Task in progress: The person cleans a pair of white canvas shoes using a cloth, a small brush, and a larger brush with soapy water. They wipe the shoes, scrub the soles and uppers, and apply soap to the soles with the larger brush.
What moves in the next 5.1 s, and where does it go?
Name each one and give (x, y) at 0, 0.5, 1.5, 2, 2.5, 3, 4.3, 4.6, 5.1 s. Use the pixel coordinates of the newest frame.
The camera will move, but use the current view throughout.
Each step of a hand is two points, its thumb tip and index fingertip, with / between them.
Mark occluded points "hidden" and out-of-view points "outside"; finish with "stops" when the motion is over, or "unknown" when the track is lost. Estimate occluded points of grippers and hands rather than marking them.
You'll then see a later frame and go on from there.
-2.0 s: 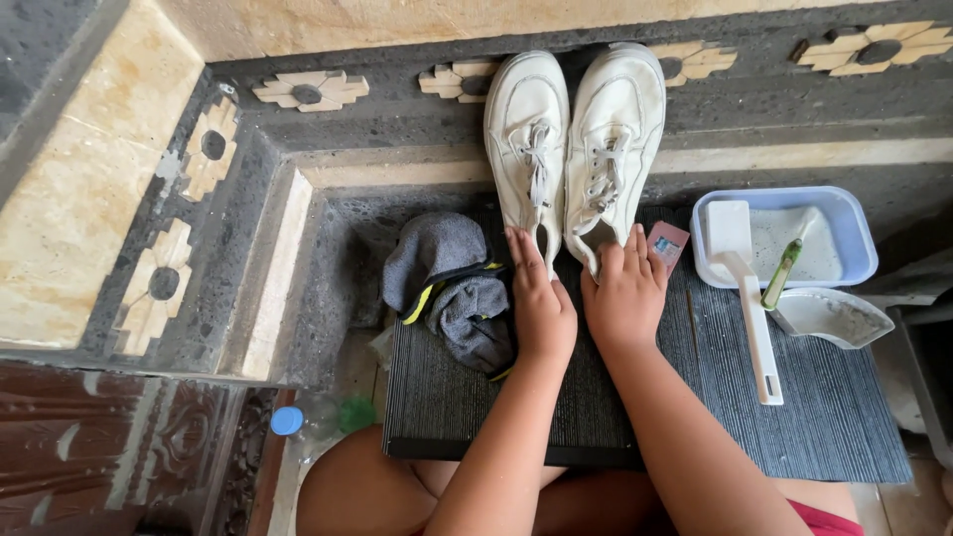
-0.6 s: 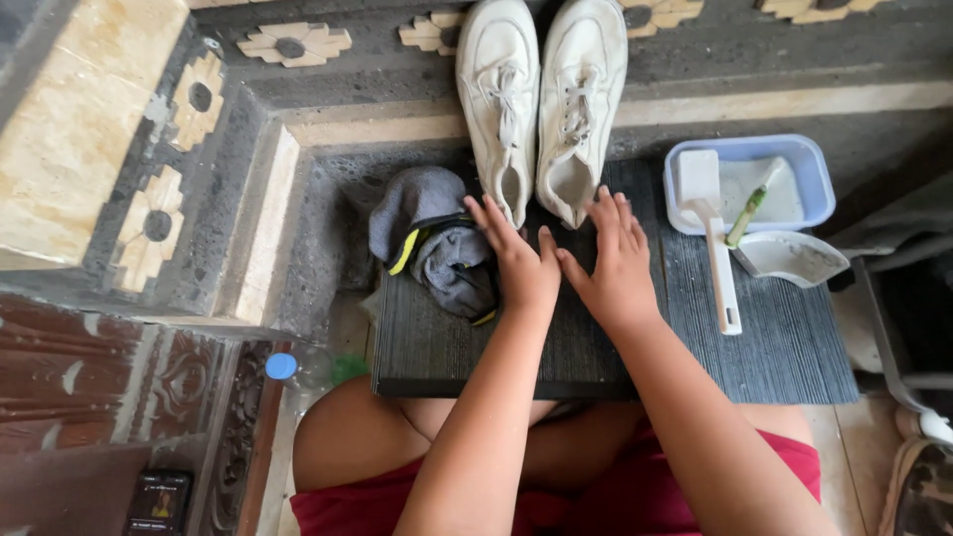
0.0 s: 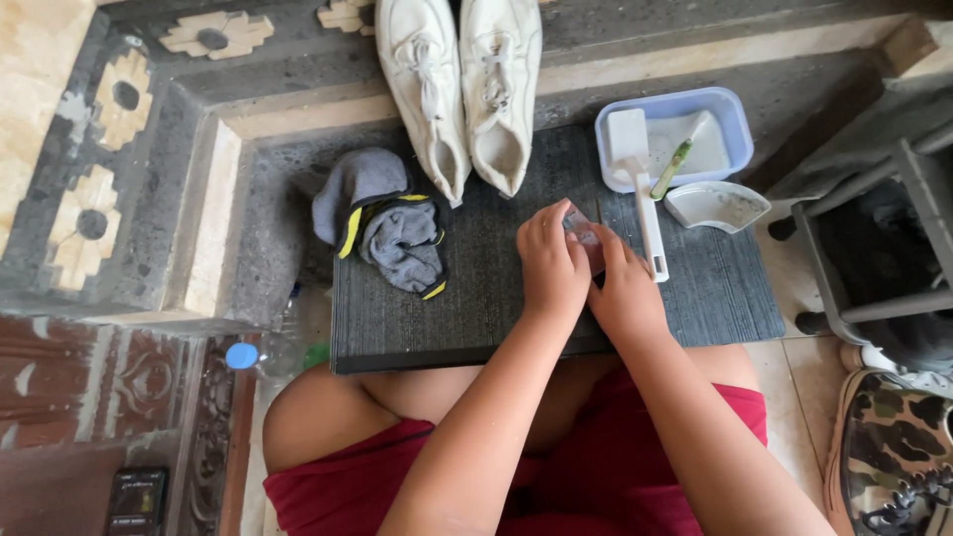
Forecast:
white canvas shoe: (500, 82) (500, 82) (500, 82) (502, 90) (497, 114) (499, 112) (526, 124) stops
white long-handled brush: (642, 185) (642, 185) (651, 184) (656, 178) (642, 157) (558, 90) (566, 89) (568, 93) (559, 98)
small pink brush with dark bristles: (582, 238) (621, 247) (534, 295) stops
left hand: (568, 237)/(566, 203) (592, 197)/(575, 159) (575, 201)/(552, 175) (495, 181)/(480, 161) (500, 185)/(481, 165) (512, 196)/(479, 167) (577, 234)/(518, 162) (573, 233)/(509, 169) (569, 233)/(511, 167)
right hand: (579, 270)/(595, 223) (594, 266)/(615, 227) (654, 214)/(675, 174) (665, 217)/(675, 183) (661, 217)/(674, 176) (591, 182)/(596, 120) (592, 139)/(592, 81) (590, 144)/(595, 85) (584, 148)/(585, 97)

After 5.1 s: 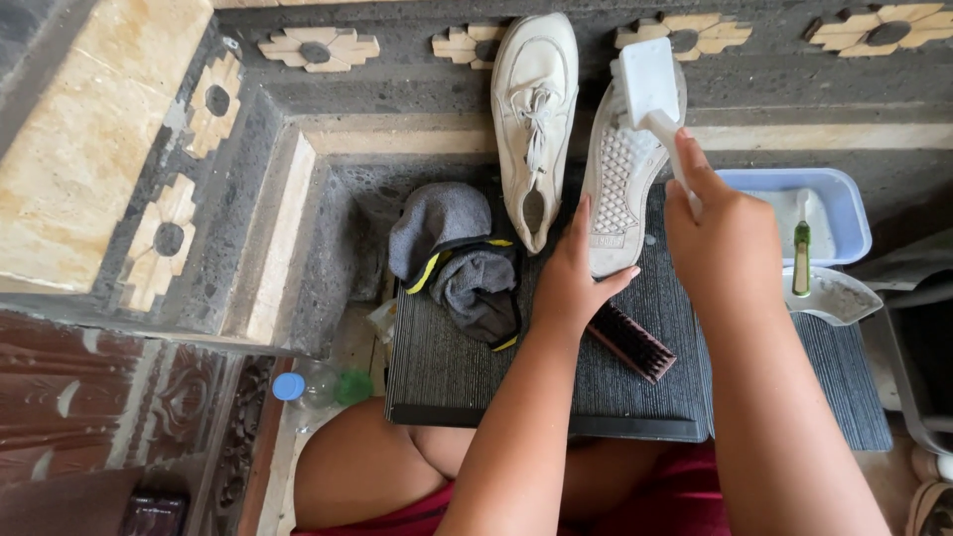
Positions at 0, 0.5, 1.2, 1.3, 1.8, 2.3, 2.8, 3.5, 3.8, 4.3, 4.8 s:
white long-handled brush: (667, 137) (696, 131) (672, 125) (668, 126) (662, 135) (685, 133) (680, 123) (630, 197) (640, 166) (733, 128) (635, 186)
left hand: (633, 271)/(584, 197) (633, 271)/(584, 198) (632, 269)/(583, 196) (632, 271)/(583, 197) (630, 269)/(581, 193) (623, 268)/(571, 195) (620, 270)/(568, 198) (621, 275)/(566, 204) (620, 277)/(568, 203) (630, 274)/(570, 196) (627, 274)/(577, 193)
right hand: (678, 191)/(683, 138) (708, 187)/(720, 137) (681, 176)/(691, 124) (679, 177)/(684, 122) (675, 191)/(682, 138) (694, 183)/(704, 136) (688, 190)/(702, 131) (636, 258)/(649, 205) (644, 231)/(656, 176) (736, 218)/(776, 128) (628, 265)/(652, 211)

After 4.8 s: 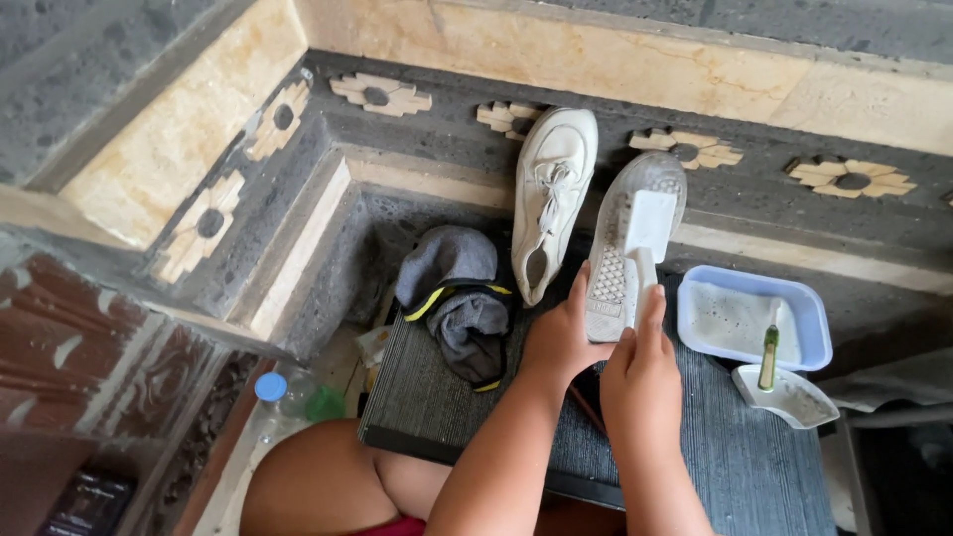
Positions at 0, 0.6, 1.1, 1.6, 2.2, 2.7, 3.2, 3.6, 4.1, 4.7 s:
white canvas shoe: (630, 241) (628, 266) (630, 268) (639, 253) (642, 244) (631, 243) (625, 239) (629, 233) stops
white long-handled brush: (645, 268) (696, 223) (681, 269) (673, 295) (681, 216) (654, 220) (639, 236) (644, 246) (653, 231) (664, 202)
left hand: (622, 348)/(589, 264) (629, 366)/(582, 284) (625, 370)/(587, 287) (637, 352)/(592, 270) (641, 347)/(604, 263) (624, 342)/(592, 262) (615, 340)/(585, 259) (618, 336)/(588, 254) stops
right hand: (629, 337)/(657, 293) (700, 285)/(717, 234) (681, 364)/(702, 291) (668, 387)/(699, 315) (689, 274)/(708, 229) (654, 313)/(672, 238) (645, 336)/(656, 262) (645, 342)/(661, 269) (650, 325)/(673, 255) (661, 282)/(673, 238)

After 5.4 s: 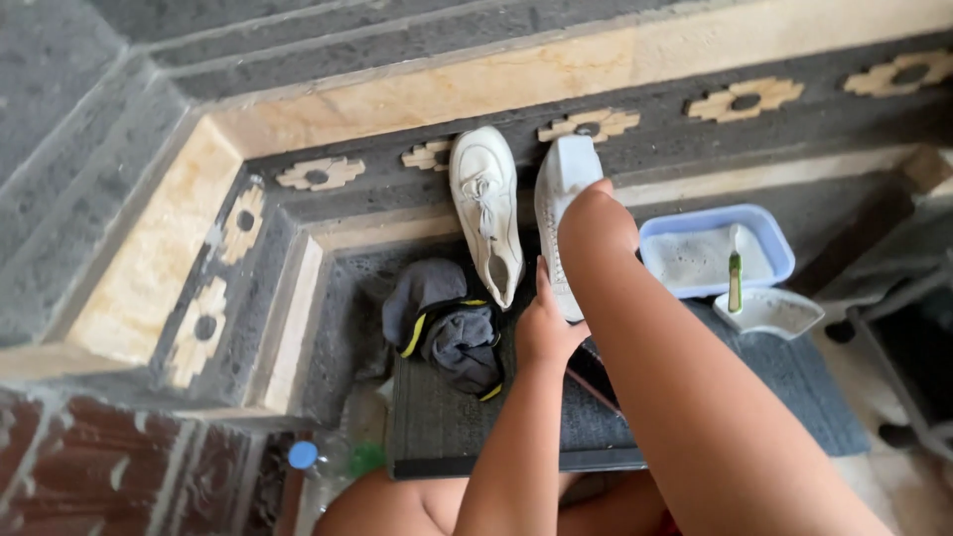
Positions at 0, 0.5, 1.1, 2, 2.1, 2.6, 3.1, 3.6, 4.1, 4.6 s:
white canvas shoe: (555, 226) (551, 227) (589, 215) (582, 217) (580, 214) (579, 221) (578, 233) (581, 225) (578, 224) (575, 218)
white long-handled brush: (582, 171) (580, 161) (566, 214) (582, 253) (577, 240) (584, 215) (597, 172) (595, 235) (597, 274) (594, 299)
left hand: (594, 318)/(538, 260) (596, 323)/(540, 263) (590, 327)/(546, 265) (588, 317)/(548, 261) (588, 319)/(547, 261) (608, 316)/(551, 263) (619, 325)/(554, 266) (602, 324)/(550, 263) (575, 316)/(546, 258) (587, 318)/(542, 254)
right hand: (593, 244)/(603, 199) (578, 214)/(595, 197) (563, 252)/(587, 244) (572, 288)/(604, 294) (565, 276)/(591, 284) (573, 239)/(600, 243) (583, 209)/(606, 219) (589, 275)/(614, 284) (580, 307)/(618, 312) (573, 334)/(601, 343)

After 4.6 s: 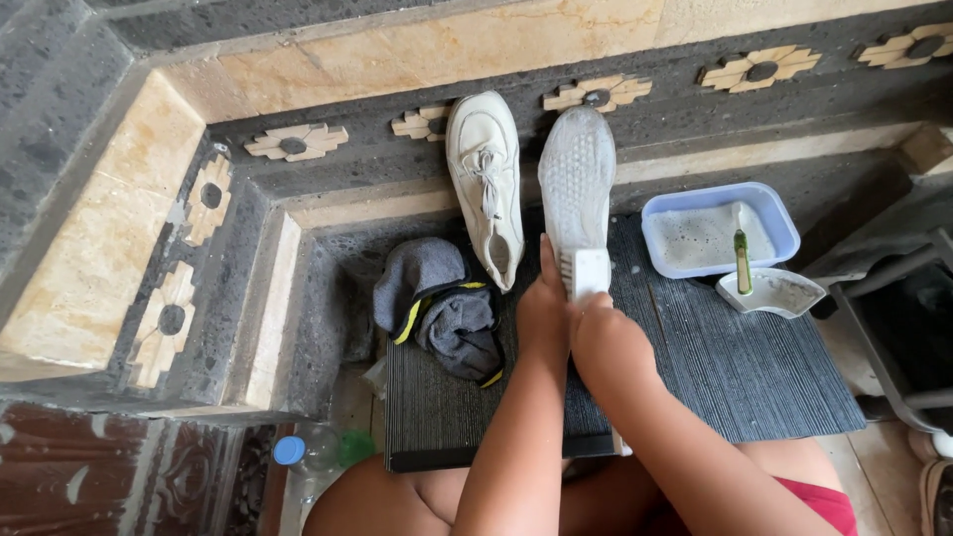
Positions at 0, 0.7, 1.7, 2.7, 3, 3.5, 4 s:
white long-handled brush: (591, 283) (584, 150) (596, 300) (568, 175) (570, 267) (577, 290) (573, 203)
left hand: (586, 303)/(541, 236) (606, 305)/(537, 240) (578, 302)/(536, 242) (596, 304)/(541, 243) (582, 291)/(543, 252) stops
right hand: (569, 318)/(597, 327) (577, 178)/(602, 128) (598, 338)/(595, 286) (566, 211)/(570, 161) (577, 302)/(570, 248) (579, 329)/(573, 274) (562, 232)/(573, 183)

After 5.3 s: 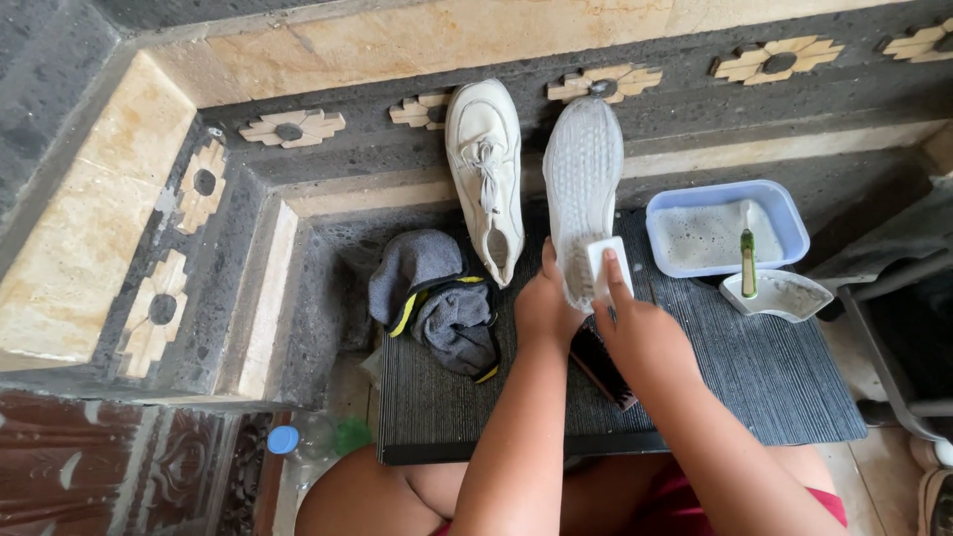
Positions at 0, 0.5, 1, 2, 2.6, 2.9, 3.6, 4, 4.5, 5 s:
white long-handled brush: (610, 277) (603, 226) (596, 114) (582, 259) (594, 238) (590, 194) (590, 132) (590, 240) (595, 282) (590, 198)
left hand: (585, 292)/(545, 238) (584, 289)/(543, 239) (615, 296)/(545, 236) (575, 287)/(544, 233) (576, 283)/(537, 234) (579, 287)/(539, 233) (619, 299)/(547, 235) (579, 291)/(544, 236) (570, 304)/(542, 239) (585, 298)/(544, 241)
right hand: (597, 307)/(613, 257) (588, 255)/(607, 206) (585, 138)/(597, 80) (575, 290)/(585, 237) (585, 263)/(596, 215) (576, 223)/(590, 176) (578, 169)/(591, 107) (577, 270)/(594, 220) (581, 310)/(597, 262) (575, 228)/(591, 178)

